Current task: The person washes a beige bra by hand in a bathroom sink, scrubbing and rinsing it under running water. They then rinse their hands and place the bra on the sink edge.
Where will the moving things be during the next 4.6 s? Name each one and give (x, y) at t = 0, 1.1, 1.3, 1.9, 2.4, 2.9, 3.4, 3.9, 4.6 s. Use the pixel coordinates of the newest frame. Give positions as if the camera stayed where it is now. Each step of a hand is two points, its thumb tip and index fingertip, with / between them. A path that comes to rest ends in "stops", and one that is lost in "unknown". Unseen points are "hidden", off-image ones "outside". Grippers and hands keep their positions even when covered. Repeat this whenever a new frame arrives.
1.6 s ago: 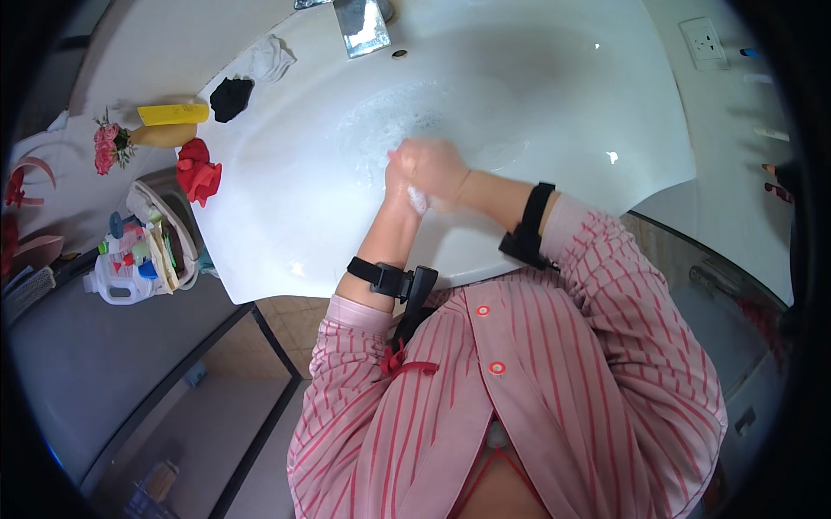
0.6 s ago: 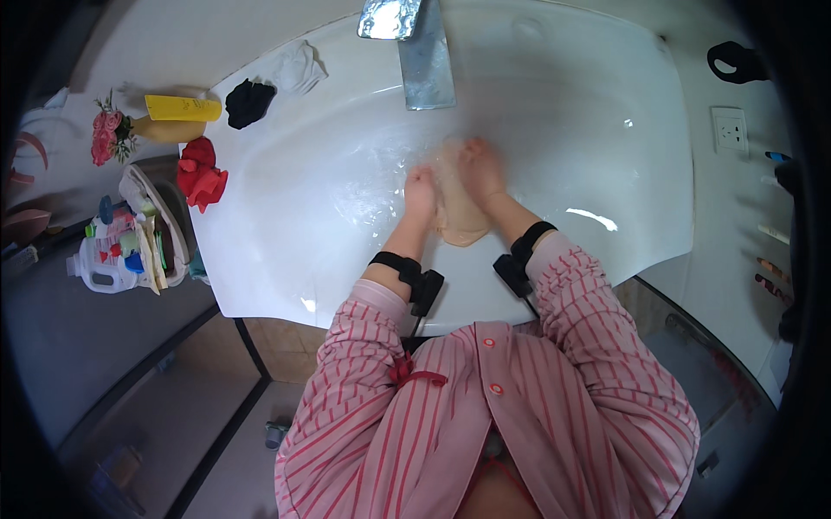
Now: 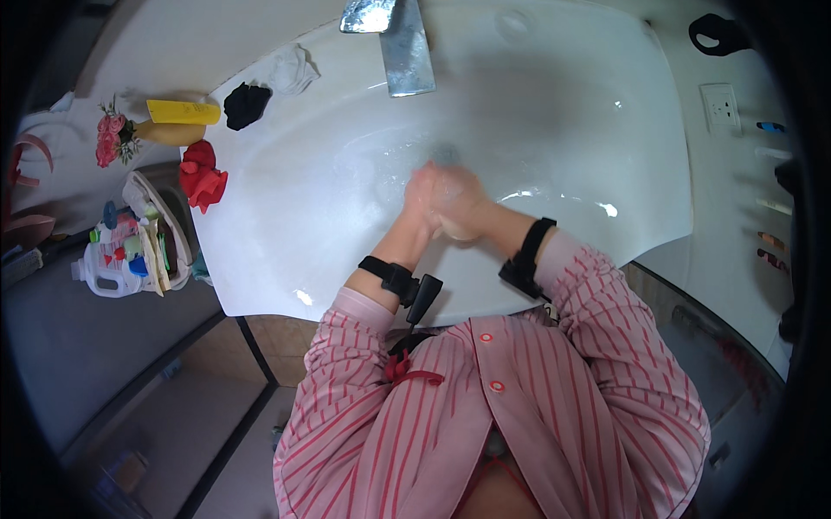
beige bra: (454, 223) (445, 182) (463, 193) (464, 196) (455, 202) (447, 181) (448, 204) (417, 197) (448, 218)
left hand: (448, 164)/(458, 170) (411, 170)/(418, 184) (419, 170)/(436, 186) (419, 177)/(448, 189) (425, 181)/(447, 179) (409, 175)/(426, 176) (395, 174)/(424, 179) (408, 173)/(431, 165) (427, 180)/(441, 176)
right hand: (417, 178)/(423, 177) (447, 154)/(460, 129) (453, 160)/(462, 146) (463, 148)/(460, 146) (405, 225)/(411, 224) (465, 138)/(473, 137) (458, 168)/(456, 156) (411, 202)/(413, 192) (419, 183)/(425, 189)

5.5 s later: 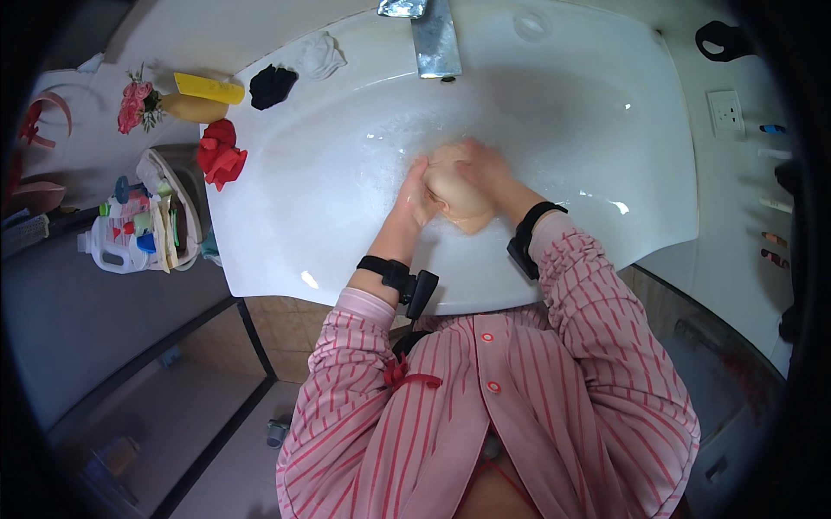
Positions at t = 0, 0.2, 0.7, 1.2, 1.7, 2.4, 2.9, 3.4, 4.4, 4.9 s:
beige bra: (456, 189) (458, 194) (436, 183) (461, 194) (449, 194) (462, 194) (464, 170) (453, 172) (437, 183) (442, 181)
left hand: (422, 157)/(446, 161) (420, 160)/(444, 162) (414, 157)/(447, 156) (424, 168)/(448, 167) (463, 212)/(453, 197) (438, 167)/(452, 161) (412, 168)/(435, 169) (409, 167)/(434, 169) (426, 163)/(443, 157) (424, 155)/(436, 151)
right hand: (460, 160)/(466, 148) (471, 163)/(473, 151) (418, 193)/(418, 181) (397, 229)/(418, 232) (415, 208)/(422, 206) (425, 202)/(426, 201) (482, 138)/(497, 126) (469, 183)/(466, 136) (429, 214)/(430, 205) (451, 176)/(454, 169)

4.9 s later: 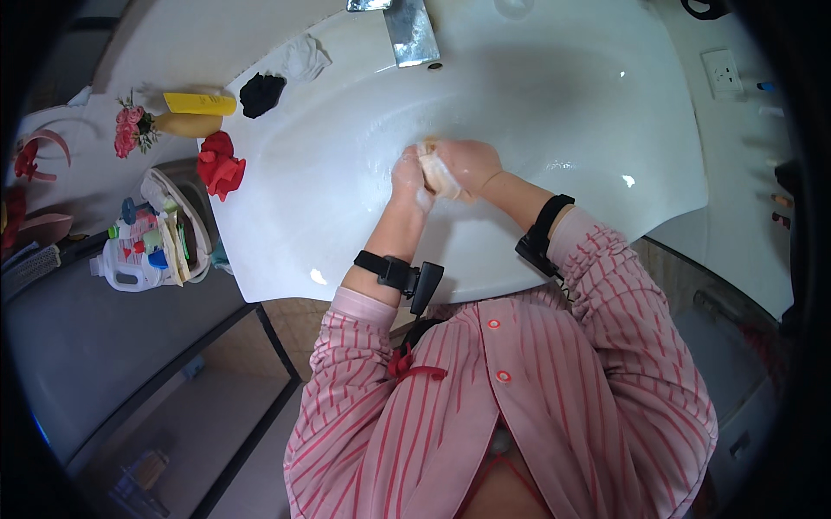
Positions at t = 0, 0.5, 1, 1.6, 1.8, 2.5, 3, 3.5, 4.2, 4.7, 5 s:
beige bra: (438, 171) (437, 159) (422, 143) (430, 159) (434, 162) (435, 164) (454, 176) (449, 178) (456, 187) (429, 172) (461, 205)
left hand: (418, 147)/(429, 143) (414, 149)/(428, 150) (419, 145)/(447, 150) (425, 147)/(438, 143) (426, 149)/(438, 143) (405, 168)/(370, 167) (457, 173)/(444, 161) (414, 165)/(432, 162) (422, 152)/(440, 152) (421, 150)/(428, 154) (427, 150)/(443, 149)
right hand: (446, 165)/(449, 159) (470, 172)/(460, 142) (451, 167)/(444, 151) (418, 193)/(405, 181) (412, 200)/(409, 188) (467, 144)/(468, 133) (469, 149)/(465, 155) (471, 123)/(472, 124) (448, 140)/(458, 133) (408, 203)/(427, 202) (425, 163)/(435, 168)

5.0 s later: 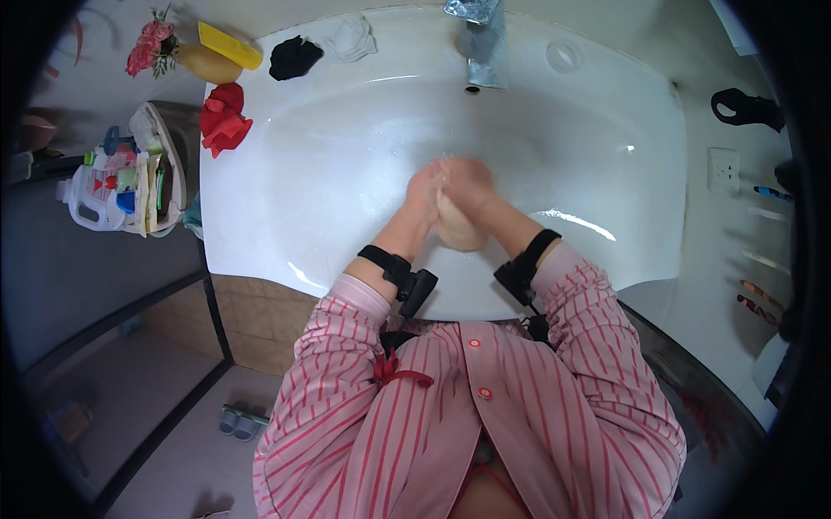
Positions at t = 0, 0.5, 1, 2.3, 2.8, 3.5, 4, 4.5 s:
beige bra: (456, 223) (438, 186) (447, 216) (452, 217) (478, 213) (447, 198) (462, 201) (458, 200)
left hand: (436, 162)/(450, 165) (431, 163)/(445, 172) (428, 178)/(429, 180) (428, 163)/(451, 165) (439, 168)/(454, 169) (419, 171)/(426, 171) (405, 155)/(419, 159) (426, 162)/(445, 166)
right hand: (436, 175)/(441, 181) (419, 227)/(420, 221) (450, 173)/(454, 162) (430, 165)/(434, 177) (419, 187)/(421, 190) (464, 158)/(474, 151) (400, 207)/(408, 214) (427, 202)/(425, 202)

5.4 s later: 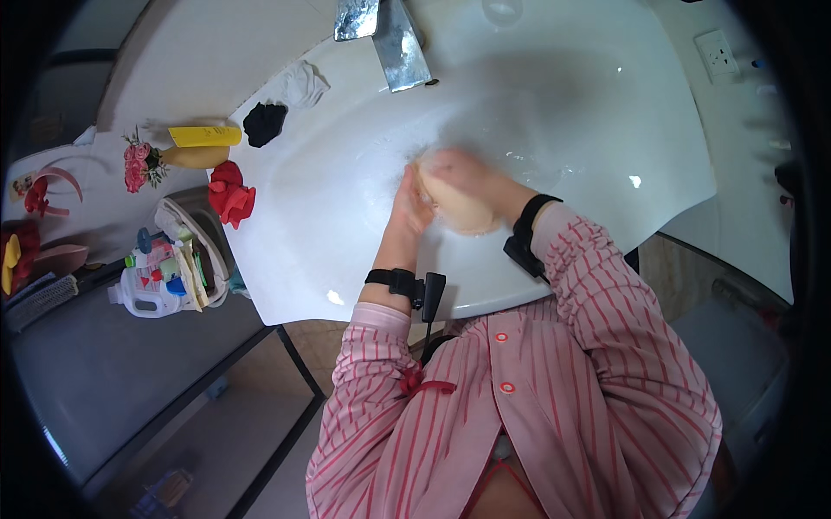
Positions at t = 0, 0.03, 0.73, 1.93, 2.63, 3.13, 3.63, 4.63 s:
beige bra: (456, 201) (456, 207) (452, 211) (457, 172) (454, 164) (474, 177) (442, 171) (419, 184)
left hand: (408, 169)/(430, 168) (408, 167)/(432, 165) (421, 174)/(440, 166) (442, 167)/(451, 163) (409, 181)/(397, 171) (482, 189)/(475, 186) (454, 197)/(441, 173) (403, 166)/(434, 160)
right hand: (439, 164)/(441, 166) (429, 172)/(430, 173) (430, 199)/(432, 191) (456, 178)/(456, 171) (489, 134)/(489, 150) (491, 112)/(506, 126) (462, 165)/(446, 141) (414, 202)/(413, 195)

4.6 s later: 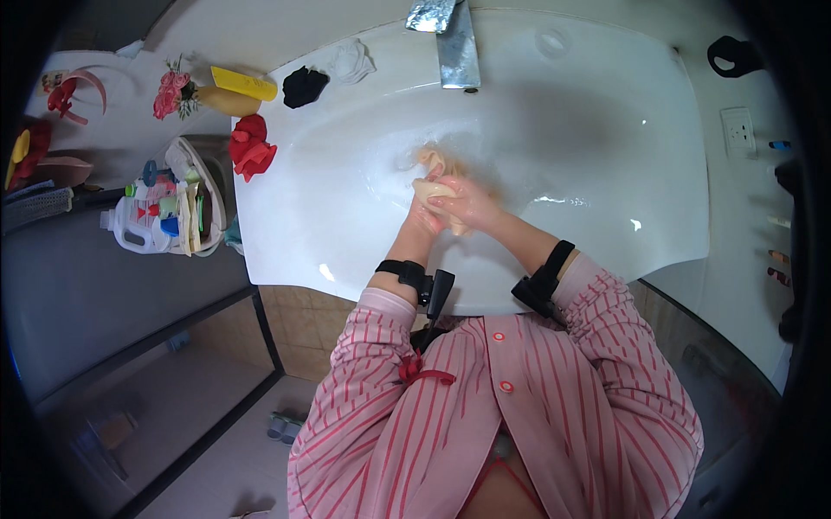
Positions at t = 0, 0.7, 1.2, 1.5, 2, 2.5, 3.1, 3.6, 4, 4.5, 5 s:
beige bra: (438, 183) (471, 177) (460, 183) (451, 182) (444, 194) (439, 197) (453, 190) (454, 187) (440, 193) (459, 211) (456, 170)
left hand: (425, 162)/(456, 164) (446, 166)/(442, 166) (458, 183)/(436, 162) (436, 171)/(425, 177) (423, 170)/(451, 171) (428, 170)/(455, 169) (431, 168)/(432, 178) (423, 175)/(434, 179) (406, 176)/(433, 167) (443, 177)/(456, 178) (452, 192)/(454, 196)
right hand: (430, 198)/(429, 191) (501, 159)/(509, 150) (472, 194)/(474, 162) (483, 183)/(481, 163) (425, 192)/(417, 195) (418, 193)/(422, 197) (470, 199)/(467, 169) (473, 178)/(474, 163) (420, 208)/(418, 204) (449, 174)/(463, 175) (486, 169)/(485, 137)

